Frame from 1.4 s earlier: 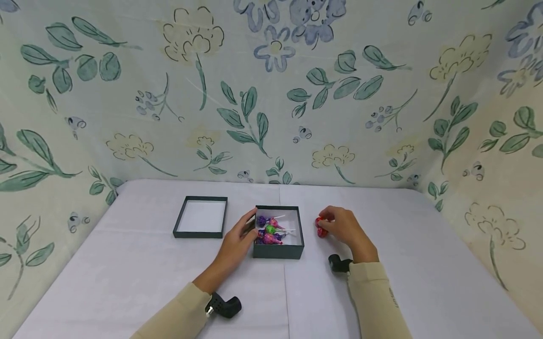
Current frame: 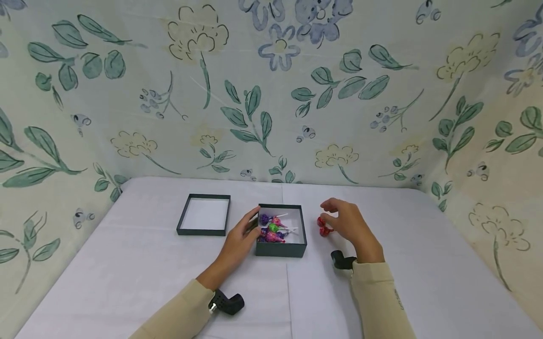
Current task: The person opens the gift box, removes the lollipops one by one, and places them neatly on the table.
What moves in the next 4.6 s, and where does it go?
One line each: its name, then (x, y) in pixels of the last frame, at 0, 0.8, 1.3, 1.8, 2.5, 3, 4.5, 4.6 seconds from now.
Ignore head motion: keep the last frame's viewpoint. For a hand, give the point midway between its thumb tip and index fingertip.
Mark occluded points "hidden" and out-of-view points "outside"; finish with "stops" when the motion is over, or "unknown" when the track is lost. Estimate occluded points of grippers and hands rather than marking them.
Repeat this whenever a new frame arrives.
right hand: (326, 212) (310, 210) (294, 217) (277, 231) stops

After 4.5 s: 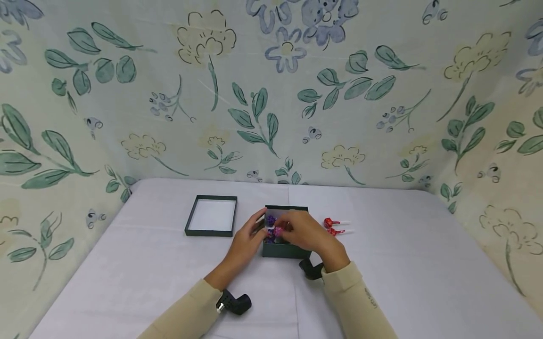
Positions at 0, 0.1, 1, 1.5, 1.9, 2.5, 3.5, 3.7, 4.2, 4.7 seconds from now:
pink lollipop: (278, 231) (279, 230) (287, 227) (296, 223) (299, 220) (319, 220) (333, 224) (334, 226) (336, 230) (335, 234)
right hand: (281, 232) (282, 232) (290, 227) (299, 224) (301, 222) (323, 224) (337, 227) (338, 229) (339, 233) (338, 238)

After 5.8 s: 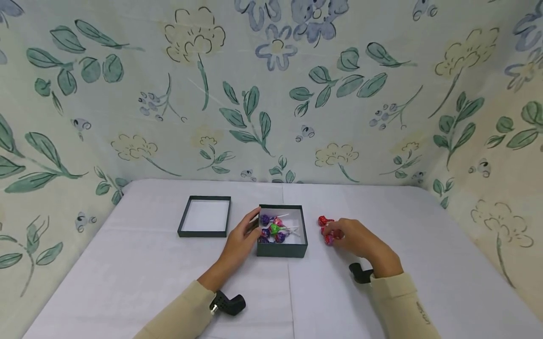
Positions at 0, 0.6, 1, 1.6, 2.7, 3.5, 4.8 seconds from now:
right hand: (334, 241) (336, 240) (335, 239) (334, 232) (307, 213) (293, 211) (281, 218)

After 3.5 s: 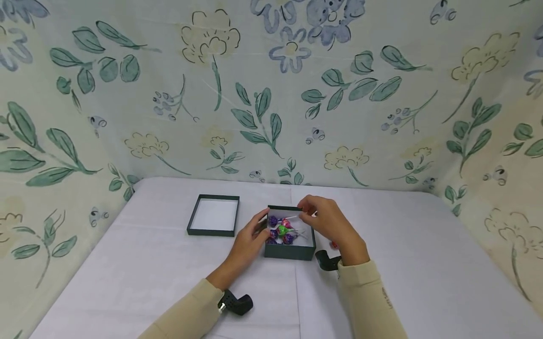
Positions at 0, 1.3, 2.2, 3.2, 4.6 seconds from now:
right hand: (302, 213) (290, 220) (290, 225) stops

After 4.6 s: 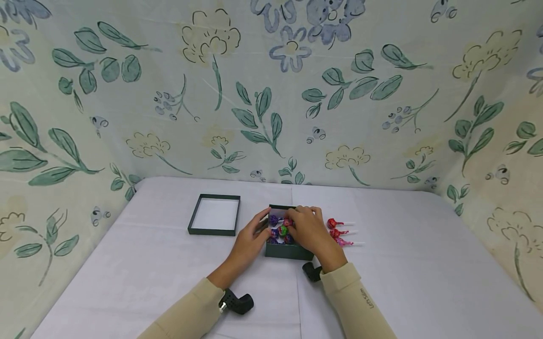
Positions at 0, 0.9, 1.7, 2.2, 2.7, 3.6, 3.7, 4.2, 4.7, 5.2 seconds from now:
pink lollipop: (287, 223) (289, 222) (290, 215) (291, 208) (306, 201) (334, 194) (335, 196) (334, 204) (333, 207) (332, 209)
right hand: (290, 224) (291, 223) (292, 216) (293, 209) (309, 203) (338, 195) (338, 196) (338, 205) stops

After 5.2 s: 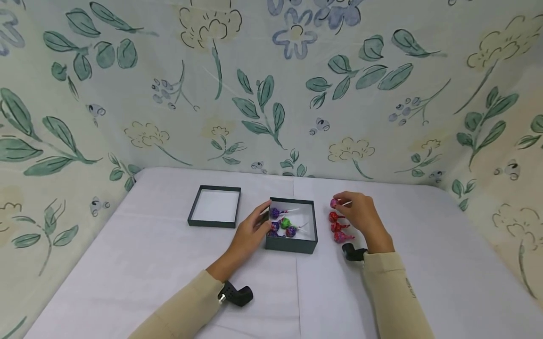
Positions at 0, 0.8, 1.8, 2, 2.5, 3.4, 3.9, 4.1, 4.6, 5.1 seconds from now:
right hand: (339, 203) (339, 206) (339, 208) (340, 207) (340, 203) (330, 200) (309, 207) (300, 210) (290, 220) (289, 224)

